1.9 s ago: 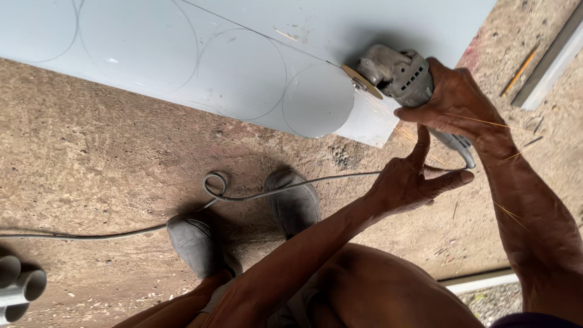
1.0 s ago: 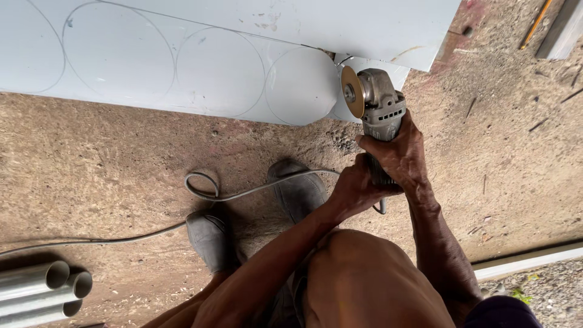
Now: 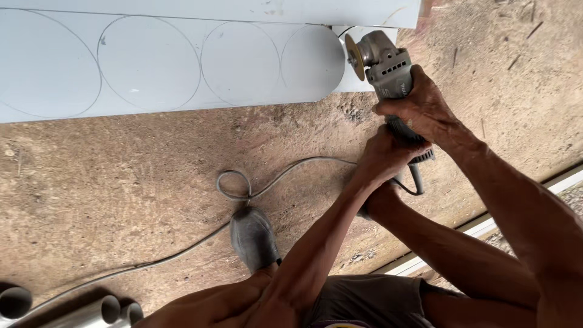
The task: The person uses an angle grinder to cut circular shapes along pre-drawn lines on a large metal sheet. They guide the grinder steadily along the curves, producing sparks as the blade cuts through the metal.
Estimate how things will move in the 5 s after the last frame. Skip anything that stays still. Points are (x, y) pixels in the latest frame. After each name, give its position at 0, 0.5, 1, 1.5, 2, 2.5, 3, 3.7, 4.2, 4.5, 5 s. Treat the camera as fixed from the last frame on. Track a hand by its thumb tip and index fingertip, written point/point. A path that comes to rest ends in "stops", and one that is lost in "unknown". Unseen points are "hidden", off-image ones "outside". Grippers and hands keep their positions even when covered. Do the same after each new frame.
grey corded angle grinder: (390, 82) (382, 83) (370, 107) (365, 109) (356, 126) (335, 141) (330, 138) (346, 127) (344, 132) (348, 124) (365, 106)
left hand: (432, 145)/(413, 134) (419, 149)/(391, 138) (387, 178)/(371, 162) (376, 180)/(363, 163) (354, 187)/(340, 168) (320, 203)/(314, 169) (310, 200)/(301, 149) (336, 194)/(321, 159) (337, 197)/(321, 163) (335, 190)/(323, 158) (377, 174)/(356, 147)
right hand: (379, 114)/(397, 84) (369, 113)/(383, 81) (356, 129)/(373, 105) (350, 130)/(366, 110) (343, 144)/(358, 128) (317, 150)/(334, 144) (309, 148)/(329, 142) (324, 141)/(343, 131) (324, 146)/(344, 133) (325, 138)/(344, 126) (347, 130)/(361, 114)

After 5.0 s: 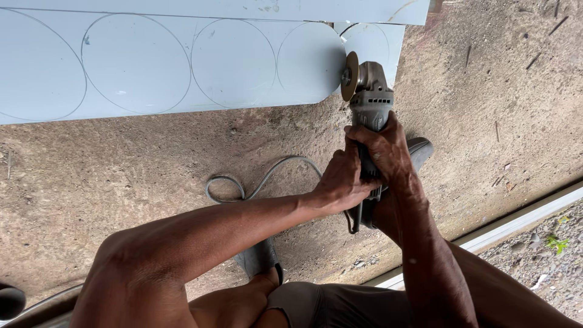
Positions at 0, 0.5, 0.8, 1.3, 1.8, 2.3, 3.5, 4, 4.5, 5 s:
grey corded angle grinder: (370, 109) (377, 99) (376, 102) (385, 97) (389, 78) (369, 120) (333, 136) (334, 138) (386, 135) (435, 104)
left hand: (381, 181)/(360, 152) (396, 171)/(372, 138) (395, 174)/(370, 141) (416, 168)/(391, 144) (431, 147)/(404, 122) (377, 186)/(359, 161) (303, 211)/(300, 150) (312, 215)/(306, 148) (350, 214)/(352, 175) (462, 225)/(416, 136)
right hand: (349, 134)/(365, 117) (358, 127)/(376, 105) (358, 130)/(377, 108) (368, 126)/(390, 102) (374, 111)/(402, 81) (348, 141)/(367, 125) (311, 146)/(329, 145) (312, 148)/(333, 147) (357, 158)/(370, 138) (411, 137)/(422, 100)

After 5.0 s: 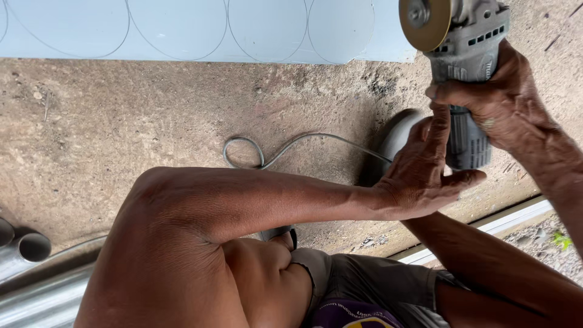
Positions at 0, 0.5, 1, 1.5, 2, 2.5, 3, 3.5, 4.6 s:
grey corded angle grinder: (462, 64) (429, 75) (409, 57) (407, 37) (404, 32) (402, 29) (401, 23) stops
left hand: (484, 183)/(441, 97) (417, 175)/(389, 138) (441, 114)/(415, 90) (466, 82)/(427, 54) (467, 74)/(431, 57) (468, 67)/(432, 49) (471, 62)/(431, 39) (476, 56)/(430, 35) (479, 58)/(428, 41)
right hand: (436, 99)/(447, 63) (426, 112)/(415, 59) (409, 87)/(394, 46) (418, 66)/(400, 23) (414, 59)/(395, 15) (414, 54)/(398, 9) (414, 51)/(394, 2) (413, 48)/(396, 1) (411, 50)/(399, 7)

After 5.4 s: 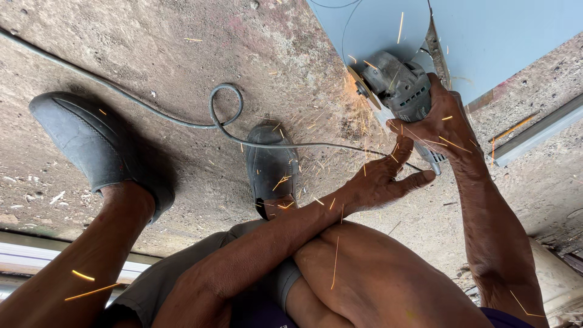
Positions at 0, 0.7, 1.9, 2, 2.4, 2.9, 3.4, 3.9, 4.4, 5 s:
left hand: (433, 179)/(411, 132) (432, 179)/(404, 132) (425, 179)/(396, 131) (424, 178)/(398, 132) (424, 180)/(396, 129) (420, 181)/(390, 131) (414, 183)/(386, 132) (415, 183)/(389, 132) (415, 184)/(386, 135) (411, 184)/(384, 134)
right hand: (392, 125)/(413, 80) (389, 126)/(409, 86) (383, 125)/(403, 83) (384, 126)/(403, 82) (383, 127)/(399, 87) (381, 128)/(401, 84) (375, 124)/(396, 77) (379, 126)/(395, 88) (375, 129)/(398, 88) (372, 123)/(392, 80)

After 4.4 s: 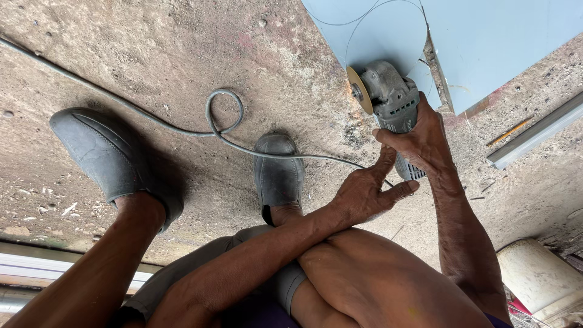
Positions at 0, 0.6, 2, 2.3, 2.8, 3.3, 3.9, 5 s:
grey corded angle grinder: (395, 110) (395, 107) (399, 125) (399, 119) (391, 122) (392, 117) (391, 116) (387, 121)
left hand: (417, 188)/(387, 141) (414, 188)/(385, 140) (403, 209)/(385, 156) (409, 210)/(389, 152) (401, 209)/(378, 155) (404, 202)/(383, 153) (403, 204)/(381, 157) (398, 207)/(377, 160)
right hand: (377, 136)/(397, 96) (374, 131)/(391, 89) (375, 146)/(395, 103) (373, 140)/(407, 87) (371, 145)/(393, 103) (374, 140)/(398, 99) (373, 140)/(393, 103) (367, 143)/(390, 106)

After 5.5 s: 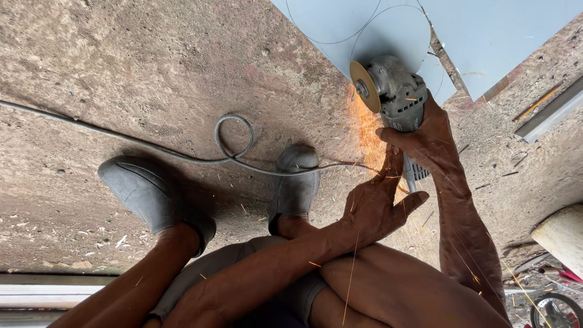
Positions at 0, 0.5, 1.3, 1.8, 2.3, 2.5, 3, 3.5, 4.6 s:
grey corded angle grinder: (401, 108) (400, 113) (398, 115) (410, 110) (403, 112) (402, 112) (403, 113) (412, 125) (383, 134)
left hand: (421, 200)/(392, 152) (428, 201)/(394, 147) (424, 203)/(391, 148) (422, 198)/(398, 145) (421, 197)/(391, 148) (422, 199)/(391, 151) (424, 197)/(394, 149) (417, 204)/(384, 147) (382, 201)/(354, 147)
right hand: (379, 133)/(397, 85) (381, 138)/(401, 95) (379, 139)/(402, 99) (384, 133)/(400, 99) (378, 137)/(400, 91) (379, 138)/(406, 88) (380, 138)/(399, 98) (384, 147)/(404, 117) (356, 147)/(378, 126)

